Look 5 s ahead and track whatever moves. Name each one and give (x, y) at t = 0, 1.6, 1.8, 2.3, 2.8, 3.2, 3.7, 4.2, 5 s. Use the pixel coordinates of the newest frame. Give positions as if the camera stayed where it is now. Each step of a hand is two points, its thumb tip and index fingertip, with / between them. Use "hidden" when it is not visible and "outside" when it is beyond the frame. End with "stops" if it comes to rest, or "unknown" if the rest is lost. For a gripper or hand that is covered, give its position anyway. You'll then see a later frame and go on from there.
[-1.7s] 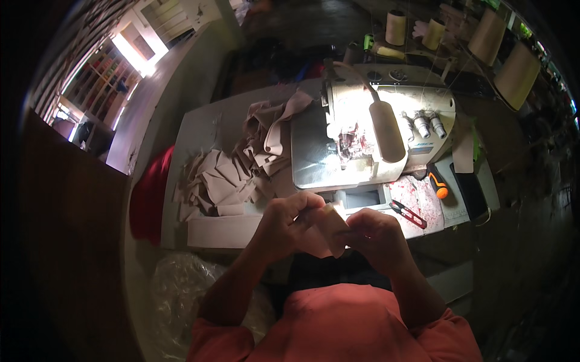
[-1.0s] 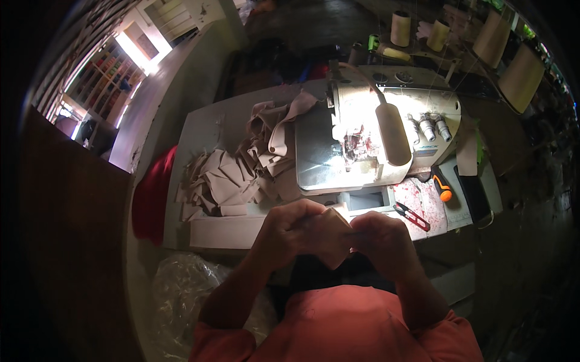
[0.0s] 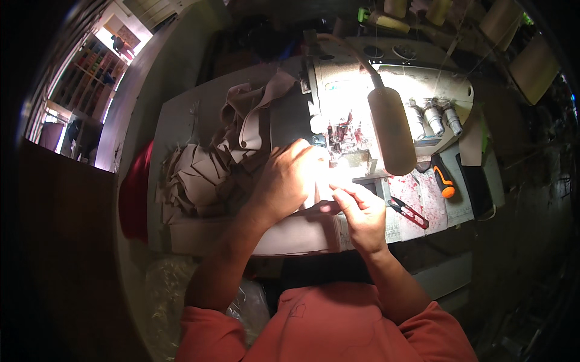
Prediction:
beige fabric strip: (267, 237) (267, 237) (267, 237) (267, 237) (247, 230) (236, 235) (246, 231) (286, 238) (307, 240)
left hand: (318, 170)/(323, 162) (296, 250)/(289, 244) (289, 260)/(282, 256) (319, 284)/(319, 275) (326, 224)/(321, 219) (319, 232)/(322, 218) (166, 239)/(170, 218) (334, 267)/(310, 213) (311, 220)/(312, 216)
right hand: (337, 195)/(330, 183) (395, 252)/(402, 250) (392, 251)/(398, 250) (387, 243)/(392, 241) (386, 263)/(393, 257) (325, 241)/(329, 227) (339, 222)/(336, 220) (330, 236)/(322, 230) (329, 238)/(331, 218)

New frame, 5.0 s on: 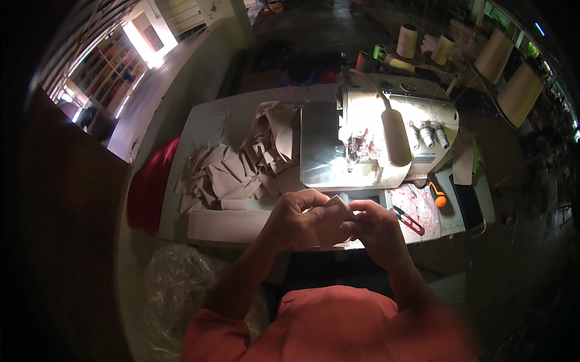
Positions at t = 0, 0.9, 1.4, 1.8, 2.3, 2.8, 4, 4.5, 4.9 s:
beige fabric strip: (326, 224) (341, 188) (339, 180) (329, 177) (287, 120) (287, 120) hidden hidden hidden
beige fabric strip: (234, 226) (234, 226) (234, 226) (234, 226) (234, 226) (263, 229) (268, 231) (321, 236) (325, 231)
left hand: (330, 209)/(330, 208) (342, 174)/(340, 171) (339, 176)/(339, 168) (321, 162)/(324, 148) (271, 92)/(262, 78) (340, 220)/(335, 215) (209, 212)/(210, 191) (331, 217)/(333, 205) (336, 210)/(336, 207)
right hand: (343, 227)/(345, 211) (348, 199)/(352, 185) (350, 197)/(344, 189) (347, 198)/(341, 188) (344, 223)/(347, 218) (358, 227)/(359, 225) (344, 217)/(337, 219) (341, 235)/(334, 228) (349, 226)/(344, 222)

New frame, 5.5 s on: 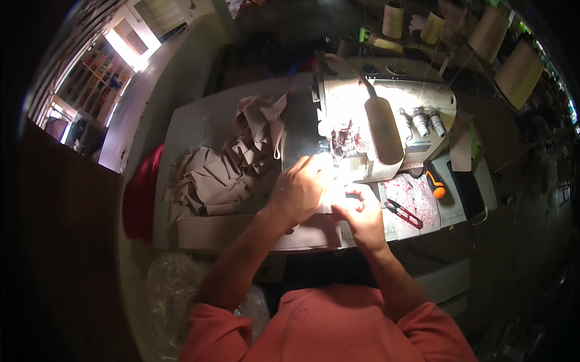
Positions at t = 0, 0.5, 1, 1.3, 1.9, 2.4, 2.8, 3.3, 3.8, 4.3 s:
beige fabric strip: (328, 192) (322, 185) (287, 139) (275, 121) (275, 121) hidden hidden hidden hidden hidden
beige fabric strip: (234, 232) (234, 232) (234, 232) (234, 232) (251, 231) (258, 230) (292, 235) (322, 240) (319, 227) (324, 196)
left hand: (326, 181)/(331, 172) (326, 173)/(326, 161) (304, 106)/(302, 90) (248, 89)/(239, 75) (322, 233)/(316, 231) (172, 235)/(182, 217) (332, 254)/(313, 214) (329, 225)/(327, 219) (327, 199)/(324, 201) (321, 183)/(324, 175)
right hand: (339, 202)/(338, 199) (338, 194)/(334, 182) (352, 212)/(350, 206) (335, 219)/(340, 215) (352, 228)/(350, 226) (340, 220)/(332, 222) (334, 224)/(321, 225) (331, 238)/(329, 229) (339, 219)/(338, 207) (337, 204)/(335, 194)

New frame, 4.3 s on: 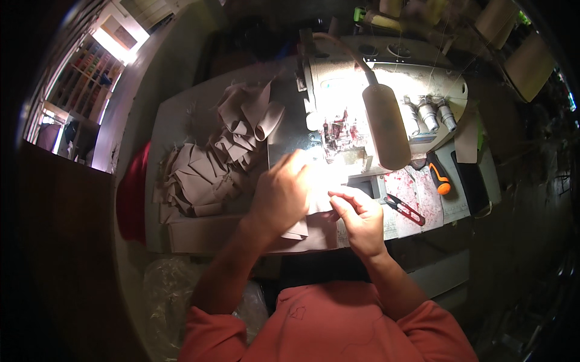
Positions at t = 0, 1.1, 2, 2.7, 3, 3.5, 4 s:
beige fabric strip: (317, 195) (258, 103) hidden hidden hidden hidden hidden
beige fabric strip: (227, 235) (227, 235) (289, 225) (316, 230) (315, 211) (319, 189) (302, 178)
left hand: (313, 180)/(317, 170) (226, 101)/(215, 93) (267, 241)/(255, 213) (310, 222)/(307, 217) (317, 193)/(309, 190) (312, 173)/(319, 167) (305, 150)/(302, 132)
right hand: (332, 202)/(330, 191) (334, 218)/(340, 215) (322, 223)/(316, 226) (318, 254)/(319, 223) (327, 222)/(323, 212) (333, 204)/(330, 191) (331, 191)/(324, 180)

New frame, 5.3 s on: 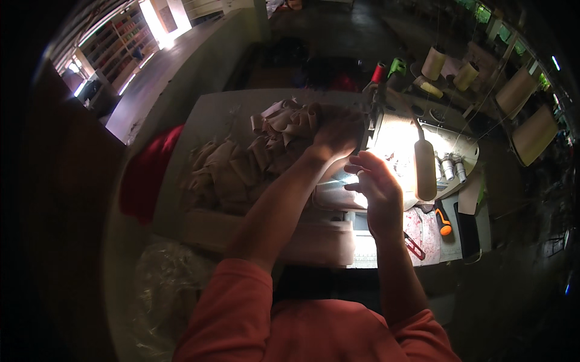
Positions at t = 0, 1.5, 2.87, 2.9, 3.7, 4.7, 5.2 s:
beige fabric strip: (349, 136) (322, 231) (335, 252) (335, 252) (307, 212) (256, 191) (256, 191)
beige fabric strip: (295, 241) (295, 241) (295, 241) (295, 241) (295, 241) (262, 237) (261, 235)
left hand: (357, 135)/(360, 128) (316, 231)/(317, 203) (307, 238)/(314, 240) (306, 239)/(313, 241) (275, 181)/(279, 186) (339, 234)/(333, 226) (347, 235)/(340, 231)
right hand: (361, 175)/(358, 155) (340, 233)/(330, 226) (380, 239)/(367, 239) (379, 240)/(366, 238) (363, 233)/(358, 231) (364, 241)/(362, 237) (371, 240)/(370, 236)

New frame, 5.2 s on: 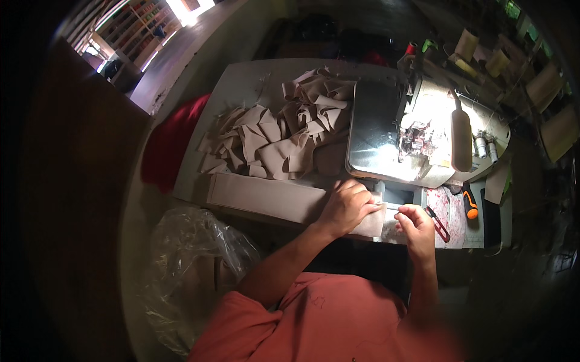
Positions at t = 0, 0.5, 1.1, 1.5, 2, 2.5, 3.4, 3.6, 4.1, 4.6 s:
beige fabric strip: (288, 201) (293, 201) (335, 213) (354, 229) (361, 214) (372, 185) (359, 142) (355, 126) (349, 178) (370, 231)
left hand: (376, 207)/(370, 202) (368, 233)/(370, 218) (318, 215)/(311, 182) (375, 218)/(373, 191) (378, 194)/(369, 195) (384, 168)/(388, 165) (372, 123)/(383, 112) (371, 103)/(379, 92) (348, 181)/(350, 171) (368, 221)/(373, 213)
right hand: (400, 216)/(398, 212) (377, 214)/(384, 209) (383, 209)/(371, 211) (374, 237)/(369, 222) (383, 227)/(387, 204) (390, 197)/(390, 182) (399, 207)/(394, 195) (410, 219)/(405, 210) (389, 216)/(390, 204) (397, 222)/(397, 213)

